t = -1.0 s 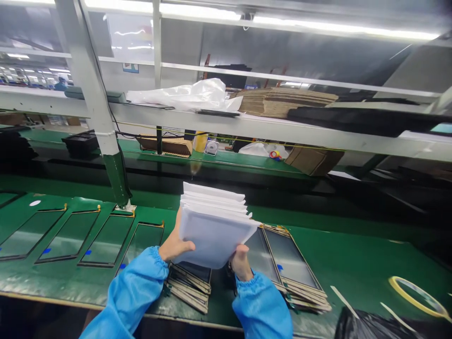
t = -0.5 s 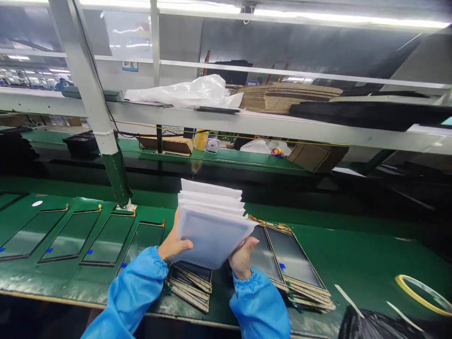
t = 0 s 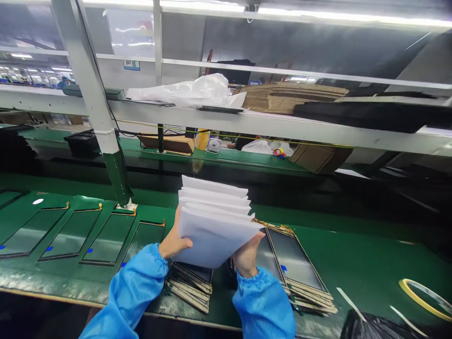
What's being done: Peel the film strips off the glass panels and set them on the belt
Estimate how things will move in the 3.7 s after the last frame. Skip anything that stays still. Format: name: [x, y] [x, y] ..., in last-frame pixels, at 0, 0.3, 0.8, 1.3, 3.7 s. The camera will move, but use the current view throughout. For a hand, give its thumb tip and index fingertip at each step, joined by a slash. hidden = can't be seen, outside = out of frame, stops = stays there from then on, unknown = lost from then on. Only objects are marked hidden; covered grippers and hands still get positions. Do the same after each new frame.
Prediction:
bundle of white separator sheets: [214, 223] [213, 217] [219, 221] [216, 214] [191, 191]
right hand: [260, 229]/[229, 210] [260, 226]/[227, 207] [261, 223]/[230, 209] [263, 225]/[234, 199] [241, 161]/[241, 156]

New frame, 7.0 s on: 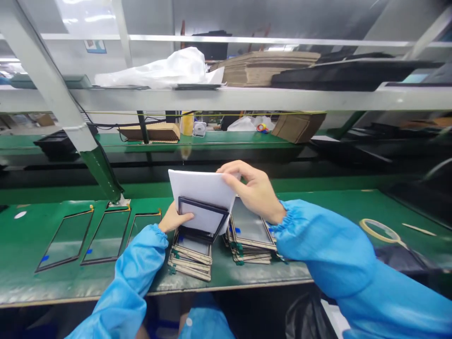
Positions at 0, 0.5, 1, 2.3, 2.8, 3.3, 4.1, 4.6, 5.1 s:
single white separator sheet: [203, 190] outside stops
stack of black plastic frames: [202, 219] [205, 209] [208, 210] [208, 209] [205, 204] [203, 203] [143, 257] [103, 281] [22, 257]
left hand: [195, 215]/[189, 201] [195, 208]/[192, 205] [196, 206]/[194, 202] [199, 221]/[195, 195] [198, 213]/[183, 181] [199, 211]/[184, 178] [67, 241]/[96, 223] outside/[54, 260] outside

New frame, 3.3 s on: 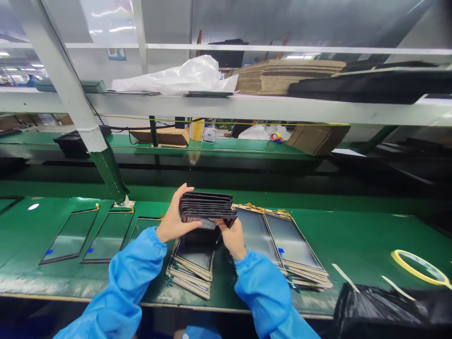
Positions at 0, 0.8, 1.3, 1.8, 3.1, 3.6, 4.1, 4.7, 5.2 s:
stack of black plastic frames: [206, 213] [140, 264] [98, 284] [27, 249] outside outside outside stops
left hand: [202, 221]/[188, 185] [67, 240]/[98, 223] [4, 261]/[55, 256] outside outside unknown
right hand: [217, 216]/[218, 210] [142, 230]/[138, 226] [99, 245]/[93, 244] [22, 229]/[11, 233] [17, 257]/[20, 247] [4, 266]/[7, 258] outside [209, 260]/[211, 249] [206, 263]/[211, 248]

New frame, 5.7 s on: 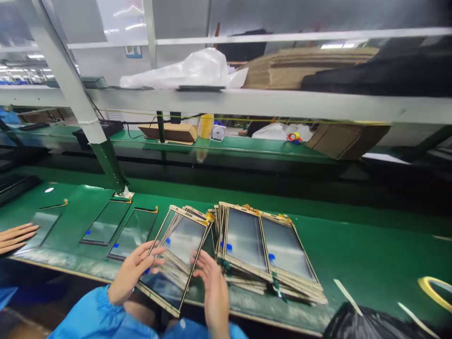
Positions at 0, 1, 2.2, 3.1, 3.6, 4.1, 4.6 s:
glass panel with blue tab: [175, 259] [113, 321] [173, 251] [141, 246] [156, 295] [58, 221] [48, 214]
left hand: [156, 252]/[156, 242] [128, 300]/[146, 289] [168, 244]/[175, 229] [135, 269]/[141, 247] [149, 259]/[172, 260] [64, 225]/[66, 215] [64, 201]/[62, 195]
right hand: [211, 259]/[198, 250] [173, 255]/[169, 260] outside [185, 279]/[185, 287] [213, 206]/[208, 218] unknown

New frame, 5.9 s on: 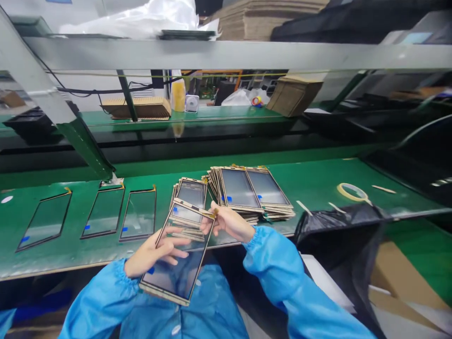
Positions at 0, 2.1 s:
glass panel with blue tab: [179, 250] [177, 262]
left hand: [176, 243]/[181, 231] [176, 247]/[185, 241]
right hand: [209, 202]/[203, 223] [286, 236]/[282, 236]

